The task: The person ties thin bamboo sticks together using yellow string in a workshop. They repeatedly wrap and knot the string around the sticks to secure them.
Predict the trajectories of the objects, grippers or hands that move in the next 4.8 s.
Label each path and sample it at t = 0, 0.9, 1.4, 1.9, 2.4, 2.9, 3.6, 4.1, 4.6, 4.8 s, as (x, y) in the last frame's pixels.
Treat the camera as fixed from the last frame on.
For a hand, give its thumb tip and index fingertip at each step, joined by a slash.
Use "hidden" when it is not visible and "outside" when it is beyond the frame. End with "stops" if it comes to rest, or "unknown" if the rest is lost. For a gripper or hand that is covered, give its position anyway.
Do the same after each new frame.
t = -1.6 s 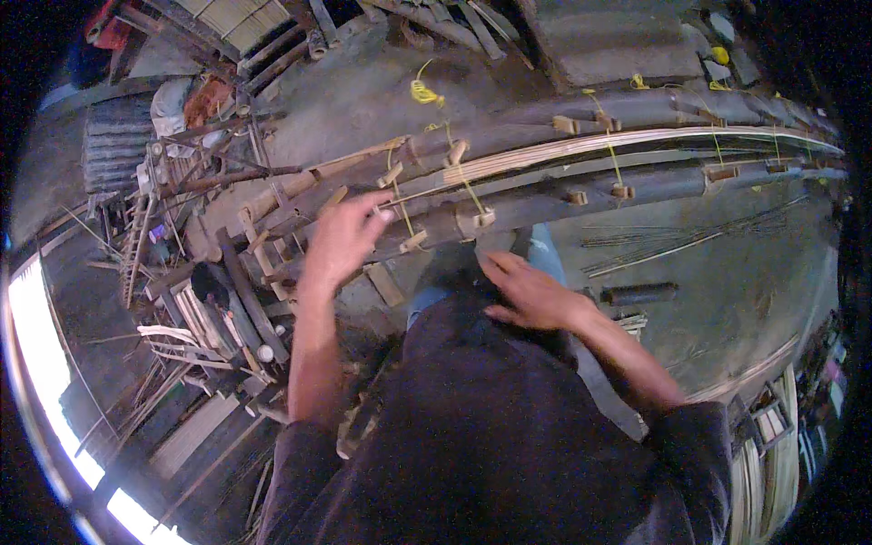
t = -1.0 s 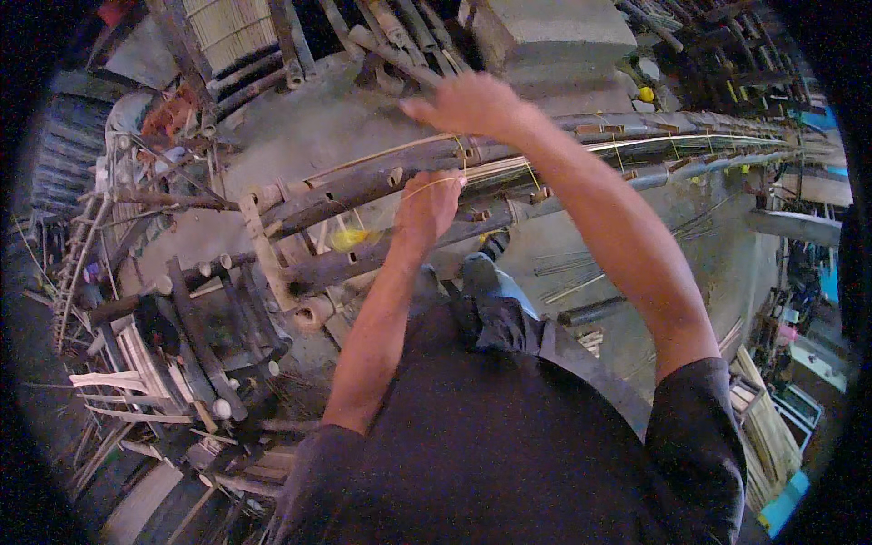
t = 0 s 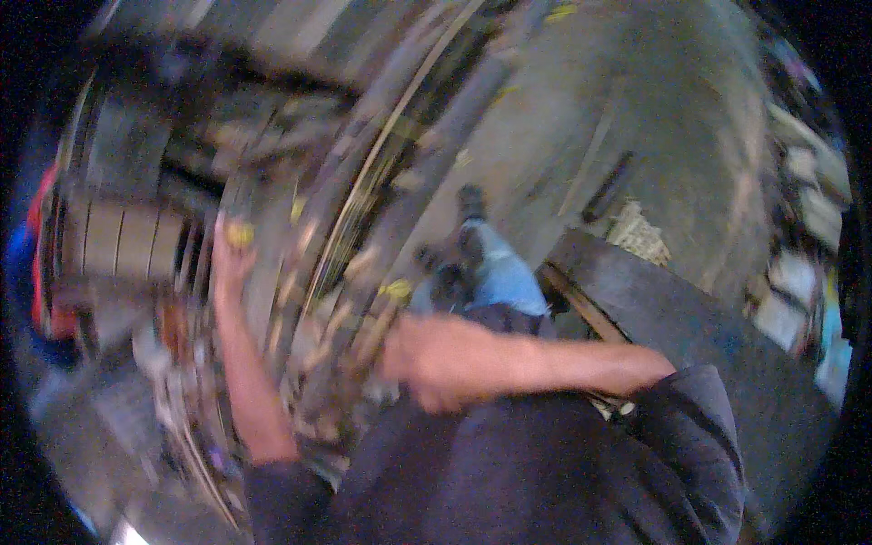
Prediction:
long thin bamboo stick: (593, 150) (598, 133) (601, 114) (703, 22) outside hidden hidden hidden hidden hidden
left hand: (241, 220)/(252, 225) (556, 37)/(540, 15) (566, 11)/outside (642, 153)/(628, 145) (403, 160)/(398, 154) (290, 287)/(283, 280) (699, 22)/(698, 23) outside unknown
right hand: (419, 389)/(406, 374) (585, 152)/(586, 157) (576, 176)/(574, 182) (699, 32)/(699, 33) (555, 115)/(559, 108) (575, 221)/(576, 228) (627, 84)/(626, 86) (667, 101)/(668, 112) (678, 18)/(677, 24) outside

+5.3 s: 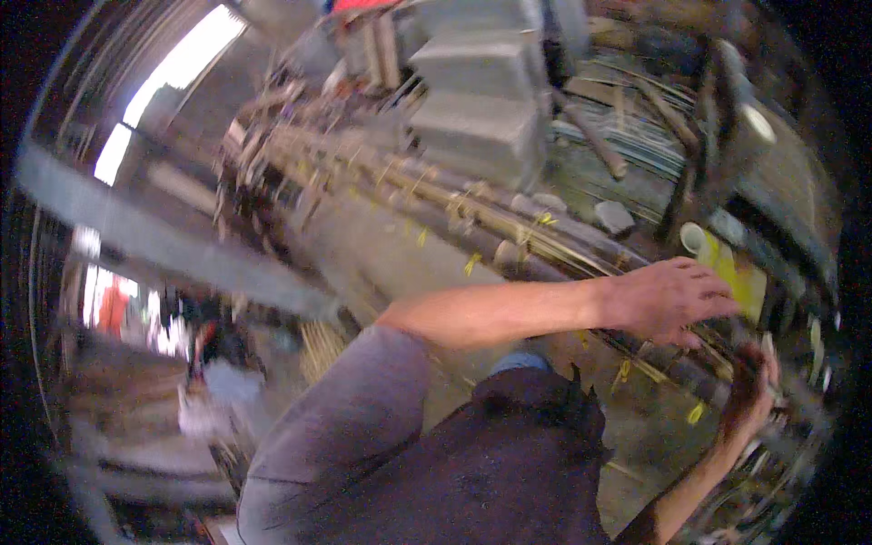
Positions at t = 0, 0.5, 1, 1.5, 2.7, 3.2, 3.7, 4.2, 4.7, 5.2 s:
long thin bamboo stick: (504, 225) (504, 225) (554, 248) (582, 245) (538, 236) (494, 216) (593, 265) (600, 281) (597, 292) (601, 296)
metal knife: (770, 368) (775, 388) (783, 369) (792, 320) (800, 340) (780, 402) hidden hidden hidden hidden
left hand: (686, 345)/(724, 310) (661, 479)/(681, 455) (639, 303)/(634, 305) (648, 280)/(624, 289) (642, 287)/(641, 281) (671, 335)/(694, 317) (649, 301)/(652, 297) (656, 325)/(656, 318) (664, 338)/(665, 333) (662, 332)/(659, 329)
right hand: (757, 361)/(751, 340) (791, 399)/(790, 378) (787, 360)/(777, 365) (776, 282)/(760, 289) (798, 308)/(793, 307) (818, 407)/(816, 386) (655, 442)/(657, 435) (622, 381)/(621, 380) (671, 250)/(672, 260) (642, 352)/(638, 364)

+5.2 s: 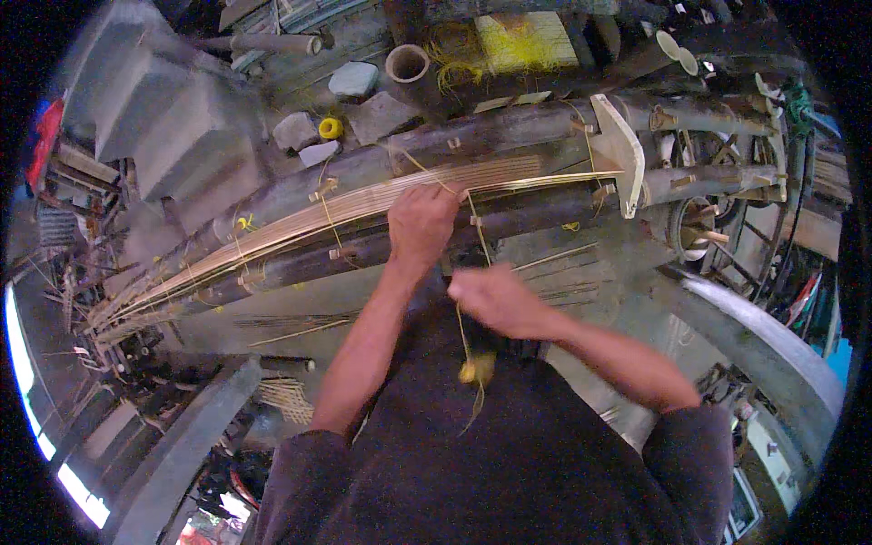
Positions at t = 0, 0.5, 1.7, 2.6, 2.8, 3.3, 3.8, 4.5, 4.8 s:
long thin bamboo stick: (361, 218) (408, 209) (441, 204) (329, 225) (329, 225) (329, 225) (329, 225) hidden hidden
yellow string bundle: (476, 369) (469, 280) (530, 26) hidden hidden hidden (328, 301) hidden hidden
yellow string bundle: hidden (343, 113) (539, 99) hidden hidden (331, 150) (229, 135) hidden hidden
yellow string bundle: hidden hidden hidden hidden hidden hidden hidden (190, 334) (276, 298)
left hand: (459, 197)/(452, 194) (372, 71)/(382, 79) (572, 180)/(563, 177) (307, 116)/(310, 111) (321, 200)/(320, 186) (351, 213)/(345, 212) (328, 128)/(335, 144) (250, 258)/(253, 243) (229, 260)/(231, 243)
right hand: (442, 257)/(452, 264) (484, 287)/(488, 281) (589, 121)/(568, 119) (423, 327)/(419, 289) (362, 300)/(366, 292) (296, 151)/(323, 131) (338, 313)/(348, 305) (202, 309)/(214, 309) (266, 299)/(270, 294)

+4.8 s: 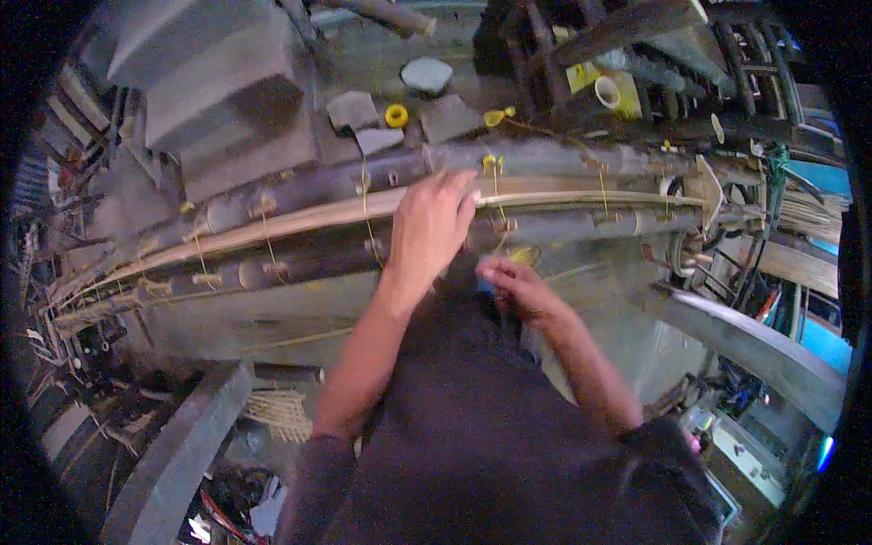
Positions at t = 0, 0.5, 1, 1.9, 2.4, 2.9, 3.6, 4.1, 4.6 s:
yellow string bundle: (520, 256) (413, 189) (475, 101) hidden hidden hidden hidden hidden hidden
yellow string bundle: (499, 117) (464, 247) (428, 369) hidden hidden hidden hidden hidden hidden
yellow string bundle: hidden hidden hidden hidden hidden (422, 360) (432, 191) (437, 119) hidden
yellow string bundle: hidden hidden hidden (469, 129) (469, 129) (469, 129) (335, 313) (324, 328) (329, 304)
left hand: (475, 199)/(470, 181) (493, 195)/(480, 190) (485, 121)/(475, 143) (439, 202)/(431, 186) (315, 151)/(317, 145) (357, 218)/(355, 199) (362, 215)/(358, 218) (347, 115)/(343, 125) (237, 179)/(248, 166)
right hand: (504, 257)/(502, 253) (472, 99)/(477, 103) (440, 303)/(446, 300) (366, 342)/(372, 331) (517, 277)/(508, 287) (387, 280)/(378, 270) (345, 321)/(352, 317) (385, 246)/(376, 225) (285, 325)/(288, 309)

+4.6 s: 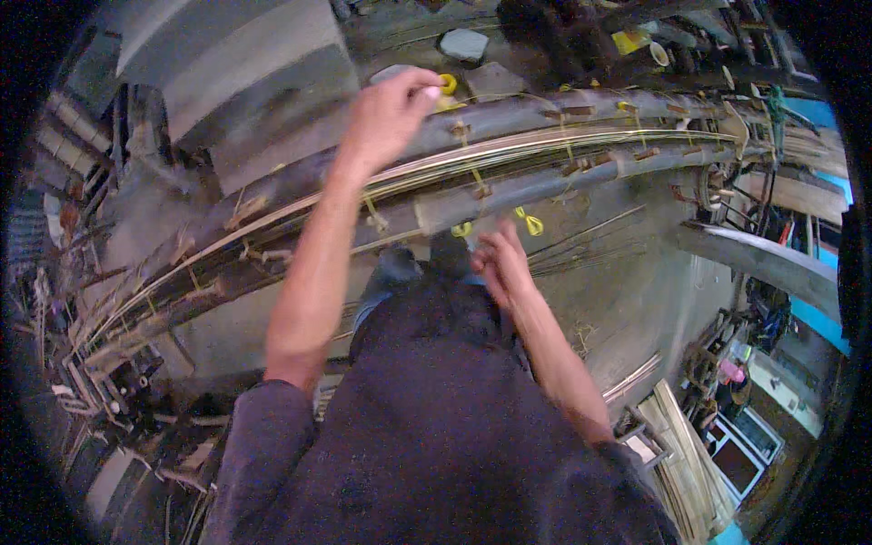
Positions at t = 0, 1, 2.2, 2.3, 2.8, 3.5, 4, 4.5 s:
yellow string bundle: hidden (449, 290) (302, 110) (284, 63) (400, 96) hidden hidden hidden
yellow string bundle: (462, 230) (430, 100) hidden hidden hidden hidden hidden hidden
yellow string bundle: hidden hidden hidden hidden hidden (197, 286) (248, 201) (286, 153)
yellow string bundle: hidden hidden hidden hidden hidden (158, 230) (257, 311) (264, 336)
left hand: (437, 92)/(435, 84) (466, 112)/(465, 132) (365, 202)/(354, 208) (363, 203)/(352, 208) (359, 95)/(358, 117) (261, 239)/(261, 234) (252, 232)/(251, 232) (253, 144)/(258, 163)
right hand: (480, 256)/(471, 241) (445, 268)/(439, 256) (328, 140)/(343, 144) (333, 160)/(345, 166) (396, 191)/(388, 175) (181, 269)/(203, 258) (225, 275)/(238, 274) (252, 317)/(247, 307)

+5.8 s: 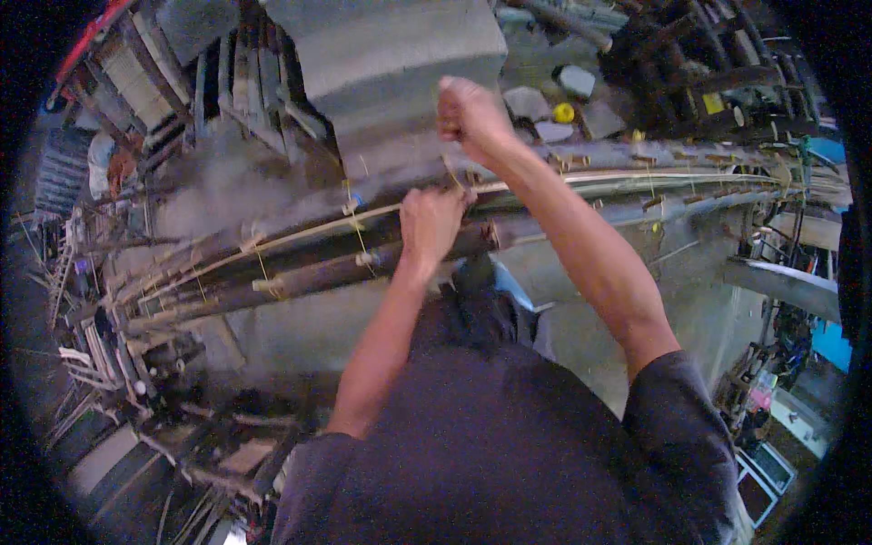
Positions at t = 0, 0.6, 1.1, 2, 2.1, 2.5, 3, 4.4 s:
yellow string bundle: hidden hidden hidden (374, 336) (369, 199) (321, 163) (370, 161) (290, 192)
left hand: (469, 205)/(458, 204) (451, 127)/(435, 131) (436, 417)/(445, 410) (331, 218)/(332, 205) (354, 238)/(353, 228) (366, 220)/(362, 218) (354, 147)/(354, 165) (240, 256)/(251, 263)
right hand: (444, 82)/(437, 108) (509, 218)/(495, 203) (499, 369)/(505, 359) (382, 300)/(382, 296) (352, 250)/(358, 246) (337, 150)/(356, 155) (356, 330)/(363, 326) (261, 348)/(256, 338)

